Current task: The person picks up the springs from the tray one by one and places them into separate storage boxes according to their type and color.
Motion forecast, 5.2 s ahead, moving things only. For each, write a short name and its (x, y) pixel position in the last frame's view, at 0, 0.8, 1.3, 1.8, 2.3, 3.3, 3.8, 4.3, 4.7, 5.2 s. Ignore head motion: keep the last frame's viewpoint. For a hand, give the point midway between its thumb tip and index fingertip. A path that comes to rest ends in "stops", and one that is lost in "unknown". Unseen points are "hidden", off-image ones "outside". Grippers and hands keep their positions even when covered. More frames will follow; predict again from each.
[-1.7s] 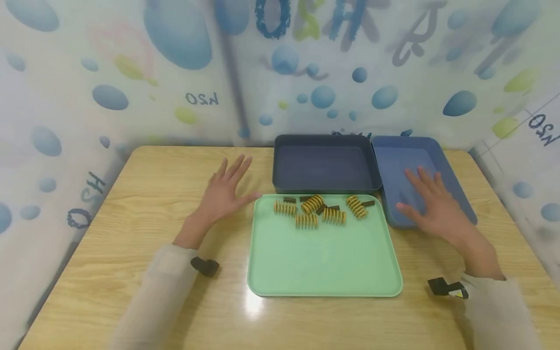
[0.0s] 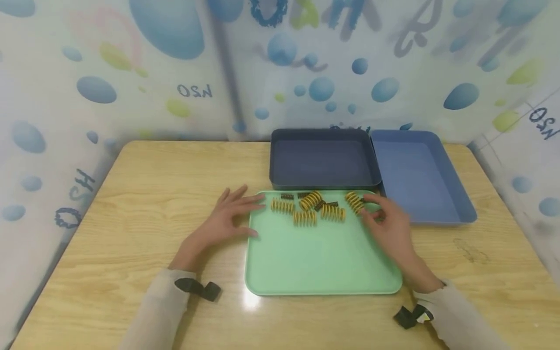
large yellow coil spring: (355, 202) (354, 202) (353, 203) (353, 206) (357, 202) (335, 169) (317, 162) (299, 155) (292, 153) (285, 151)
right hand: (357, 205) (354, 207) (352, 207) (348, 208) (352, 204) (332, 172) (312, 164) (295, 158) (287, 153) (280, 151)

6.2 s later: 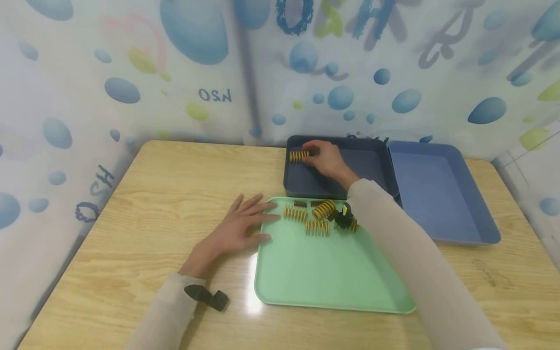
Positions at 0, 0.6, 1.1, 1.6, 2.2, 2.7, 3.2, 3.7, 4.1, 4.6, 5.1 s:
small dark brown spring: hidden hidden hidden hidden hidden hidden (384, 212) (383, 213) (380, 214) (372, 216) (364, 214)
right hand: (298, 153) (296, 149) (297, 148) (307, 151) (331, 175) (356, 195) (371, 209) (374, 218) (374, 219) (368, 216) (362, 217)

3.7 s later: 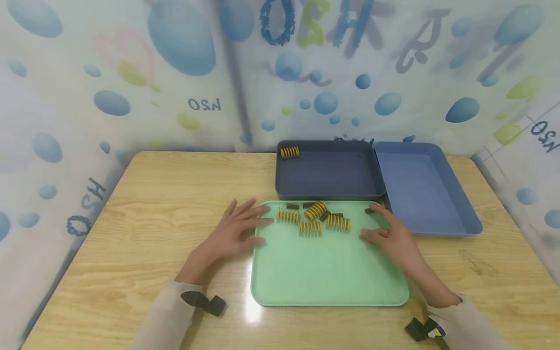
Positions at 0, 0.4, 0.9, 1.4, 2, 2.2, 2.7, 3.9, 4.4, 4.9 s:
small dark brown spring: (371, 210) (368, 212) (360, 214) (353, 212) (350, 214) (350, 216) (353, 216) (404, 160) (396, 152) (393, 151)
right hand: (362, 216) (363, 217) (357, 215) (352, 216) (347, 217) (346, 218) (350, 217) (401, 162) (393, 153) (390, 151)

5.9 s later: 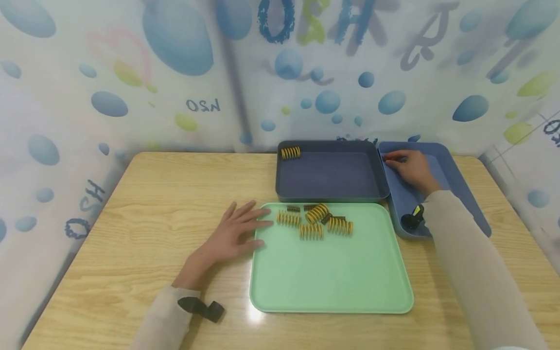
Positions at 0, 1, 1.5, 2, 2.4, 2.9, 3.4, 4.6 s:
right hand: (382, 160) (396, 163) (363, 197) (342, 218) (339, 227) (338, 232) stops

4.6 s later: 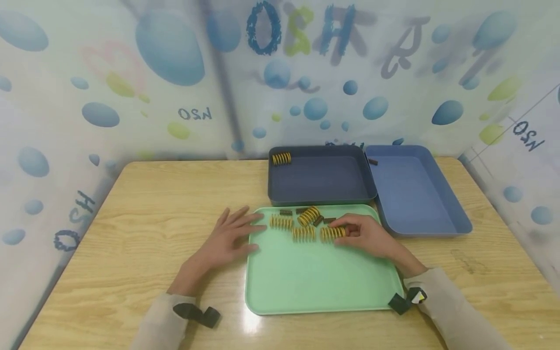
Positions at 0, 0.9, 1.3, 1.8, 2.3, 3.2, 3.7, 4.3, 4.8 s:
large yellow coil spring: (333, 233) (334, 229) (338, 222) (329, 200) (321, 182) (314, 169) (309, 166) (305, 165) (305, 162)
right hand: (328, 236) (329, 231) (333, 223) (325, 202) (316, 183) (308, 169) (303, 167) (299, 166) (300, 162)

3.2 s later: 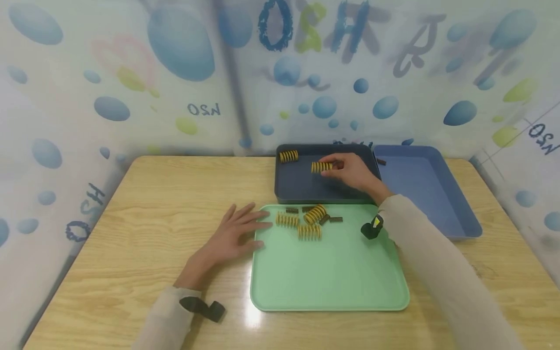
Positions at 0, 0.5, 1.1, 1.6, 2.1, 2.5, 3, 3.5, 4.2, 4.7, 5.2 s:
large yellow coil spring: (322, 167) (316, 165) (313, 164) (312, 160) (313, 157) stops
right hand: (315, 167) (310, 165) (306, 164) (307, 160) (310, 157) (310, 156) (311, 155) (313, 154) (318, 153) (330, 159) (339, 179)

